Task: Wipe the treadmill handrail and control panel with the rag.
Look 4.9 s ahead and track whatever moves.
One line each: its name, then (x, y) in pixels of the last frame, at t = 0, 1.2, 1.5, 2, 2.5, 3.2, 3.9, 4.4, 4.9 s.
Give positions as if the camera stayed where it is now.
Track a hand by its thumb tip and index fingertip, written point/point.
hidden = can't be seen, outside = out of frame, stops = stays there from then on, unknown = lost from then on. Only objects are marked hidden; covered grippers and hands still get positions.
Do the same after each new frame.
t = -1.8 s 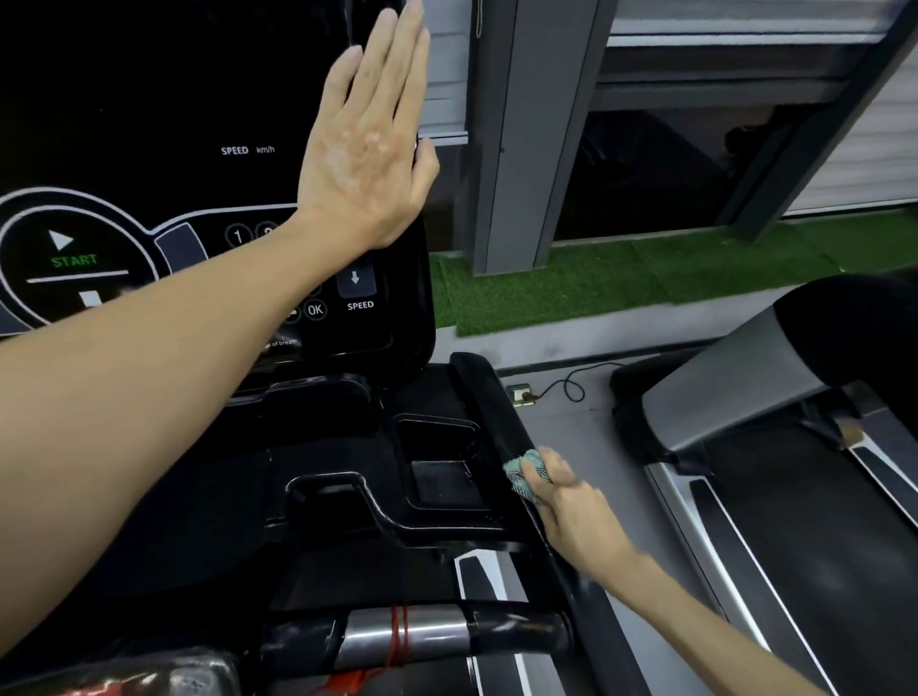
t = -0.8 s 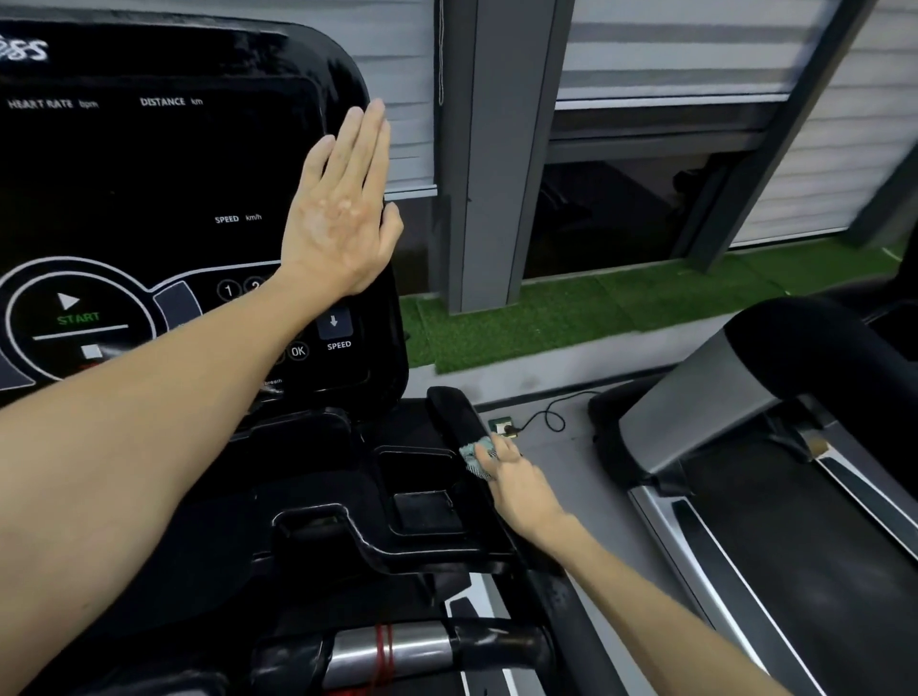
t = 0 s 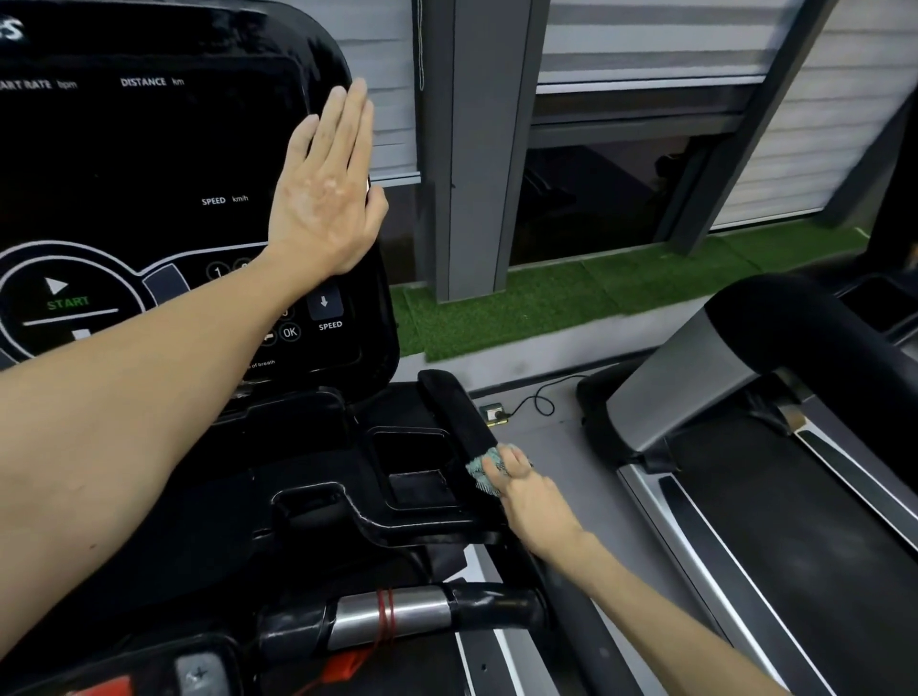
green cleaning rag: (486, 471) (391, 401) (411, 353) (399, 337) (255, 348) (86, 371) (109, 358) (89, 367) (29, 379)
left hand: (373, 178)/(361, 95) (391, 207)/(386, 144) (392, 315)/(408, 307) (394, 361)/(393, 312) (186, 332)/(206, 293) (21, 309)/(12, 240) (103, 384)/(96, 350) outside outside
right hand: (514, 512)/(492, 466) (411, 392)/(388, 378) (411, 346)/(386, 333) (419, 328)/(389, 327) (315, 335)/(282, 320) (80, 324)/(105, 292) (79, 398)/(94, 324) (234, 352)/(172, 298) (181, 426)/(156, 404)

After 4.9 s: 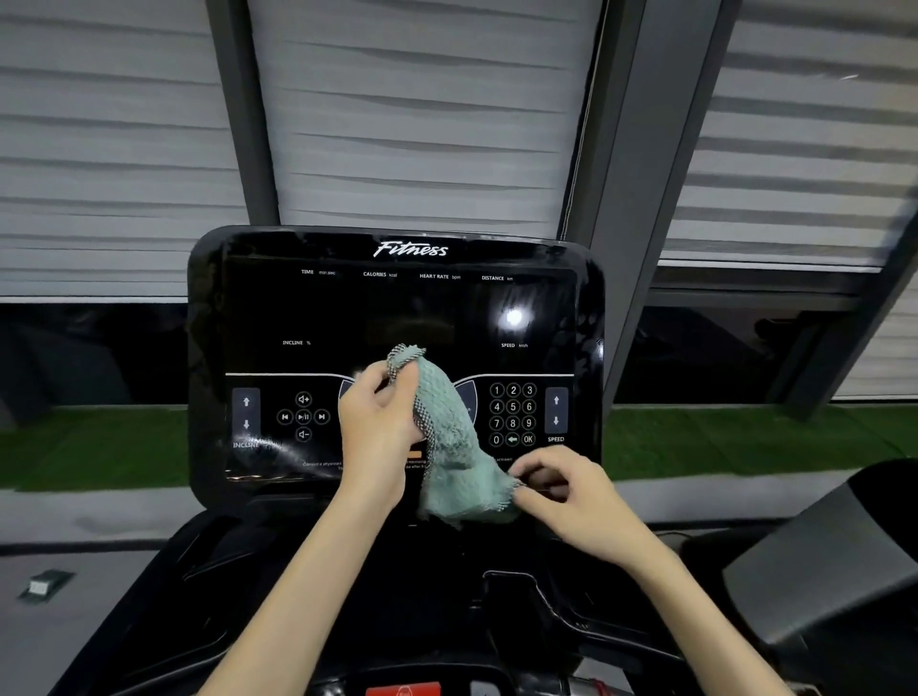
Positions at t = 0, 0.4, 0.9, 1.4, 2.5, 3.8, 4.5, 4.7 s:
green cleaning rag: (452, 445) (458, 472) (429, 478) (440, 474) (466, 495) (482, 486) (499, 509) (522, 549)
left hand: (414, 363)/(424, 361) (429, 379)/(402, 414) (392, 379)/(414, 397) (419, 354)/(444, 382) (462, 454)/(449, 411) (454, 433)/(442, 468) (491, 468)/(506, 461) (518, 485)/(531, 480)
right hand: (511, 494)/(503, 475) (510, 419)/(498, 430) (520, 490)/(507, 475) (434, 499)/(451, 417) (485, 400)/(461, 406) (507, 446)/(543, 466) (498, 520)/(498, 463) (530, 557)/(536, 533)

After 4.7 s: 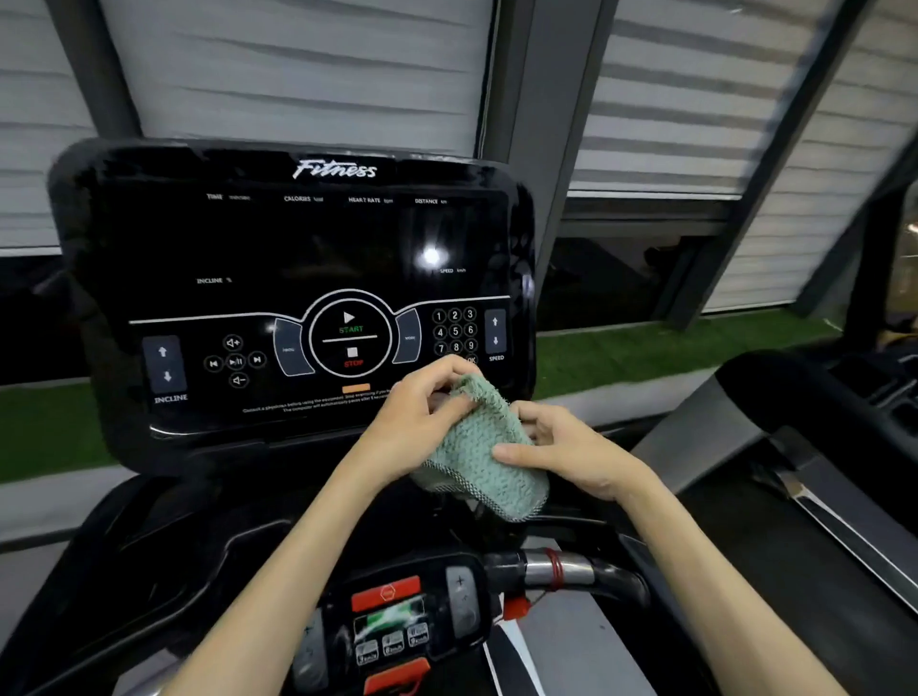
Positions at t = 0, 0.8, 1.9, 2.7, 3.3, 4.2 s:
green cleaning rag: (483, 451) (613, 485) (620, 585) (615, 581) (611, 582) (568, 574)
left hand: (476, 395)/(489, 387) (594, 511)/(594, 471) (494, 578)/(460, 527) stops
right hand: (492, 456)/(492, 437) (620, 480)/(596, 464) (631, 592)/(616, 551) (625, 594)/(614, 550) (623, 587)/(612, 545) (585, 594)/(567, 543)

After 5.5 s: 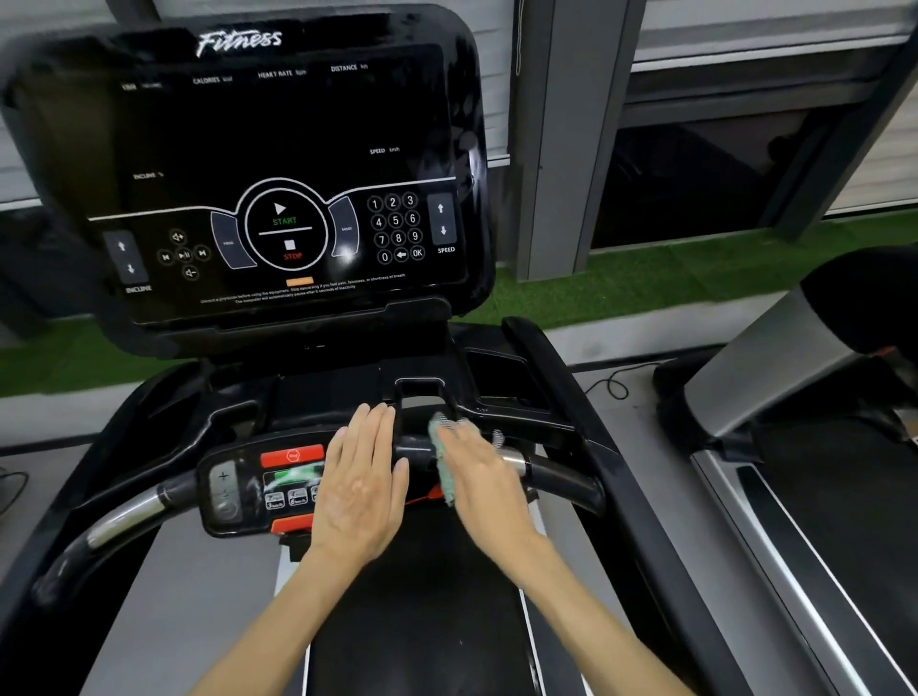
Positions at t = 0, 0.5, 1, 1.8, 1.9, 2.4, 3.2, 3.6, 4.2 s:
green cleaning rag: (445, 456) (413, 444) (412, 457) (406, 461) (411, 457) (396, 460) (401, 548) (367, 416) (290, 414)
left hand: (398, 457)/(381, 413) (397, 463)/(382, 413) (360, 470)/(348, 418) (355, 469)/(349, 421) (355, 468)/(348, 420) (353, 469)/(349, 422) (350, 469)/(349, 422) (354, 410)/(362, 365) (236, 322)/(257, 348)
right hand: (450, 467)/(437, 428) (421, 465)/(406, 425) (435, 476)/(405, 423) (425, 463)/(390, 427) (426, 447)/(400, 422) (403, 444)/(383, 414) (419, 540)/(411, 498) (384, 404)/(373, 374) (300, 364)/(322, 400)

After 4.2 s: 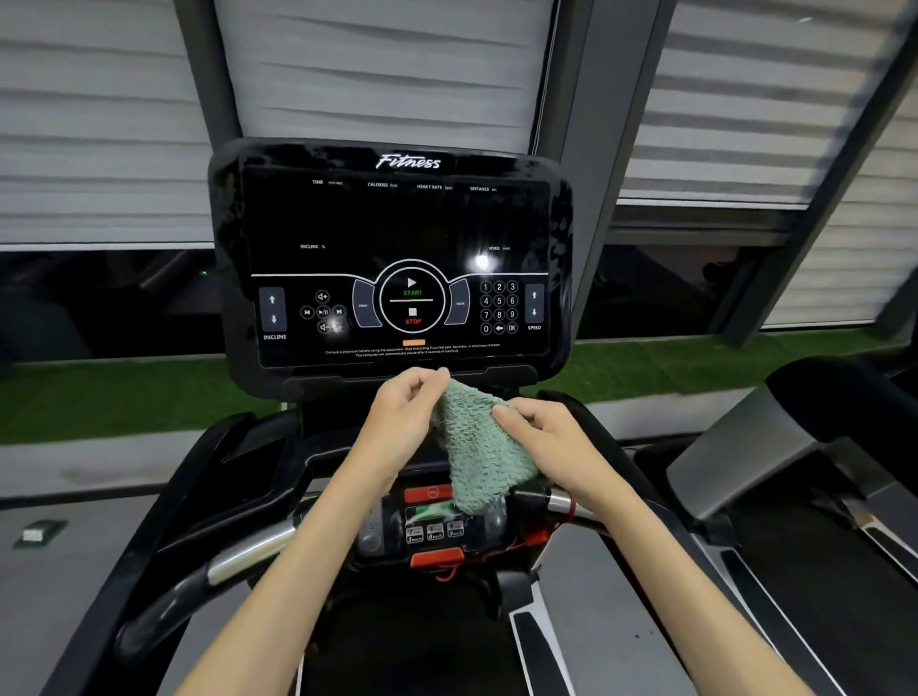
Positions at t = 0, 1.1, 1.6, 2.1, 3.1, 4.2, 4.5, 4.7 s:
green cleaning rag: (479, 445) (475, 444) (486, 453) (460, 436) (517, 551) (509, 482) (493, 501) (491, 526)
left hand: (447, 367)/(457, 389) (489, 461)/(471, 445) (482, 450)/(480, 435) (467, 417)/(479, 426) (483, 521)/(493, 501) (411, 574)/(365, 476) (413, 567)/(364, 479) (415, 567)/(365, 478)
right hand: (492, 404)/(494, 437) (478, 460)/(493, 402) (488, 463)/(482, 436) (458, 461)/(450, 435) (543, 505)/(522, 523) (521, 499)/(507, 452) (508, 527)/(503, 475) (517, 564)/(503, 514)

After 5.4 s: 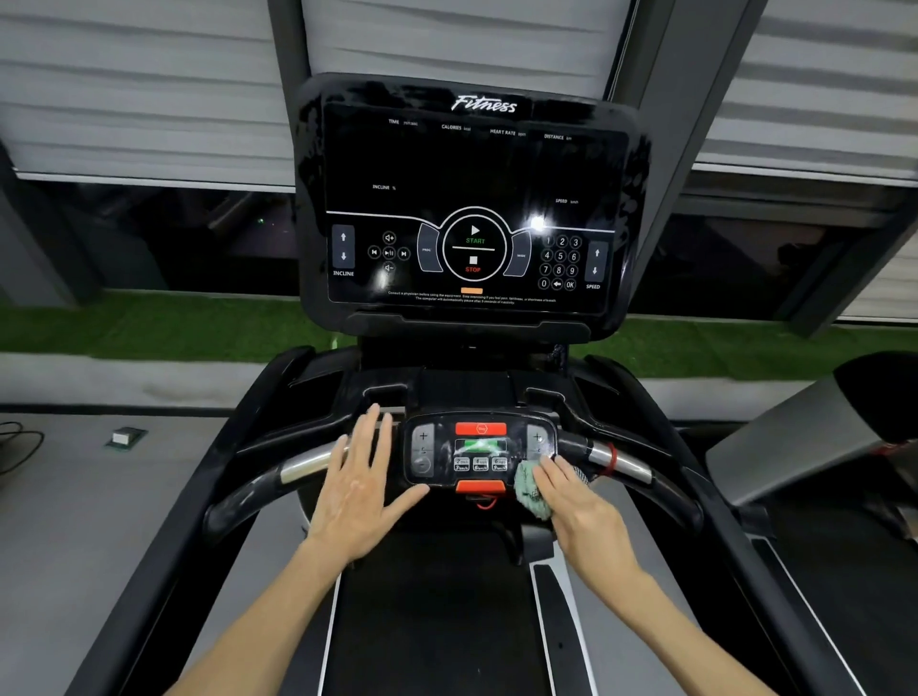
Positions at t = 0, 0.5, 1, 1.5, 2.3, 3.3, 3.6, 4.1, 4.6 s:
green cleaning rag: (532, 488) (527, 485) (526, 494) (528, 490) (532, 431) (502, 431) (492, 492) (484, 484) (472, 483)
left hand: (422, 479)/(382, 416) (407, 479)/(365, 428) stops
right hand: (572, 533)/(538, 481) (565, 527)/(532, 474) (570, 537)/(531, 484) (569, 509)/(541, 483) (573, 467)/(544, 426) (542, 463)/(513, 433) (535, 527)/(503, 496) (529, 503)/(495, 483) (520, 503)/(487, 480)

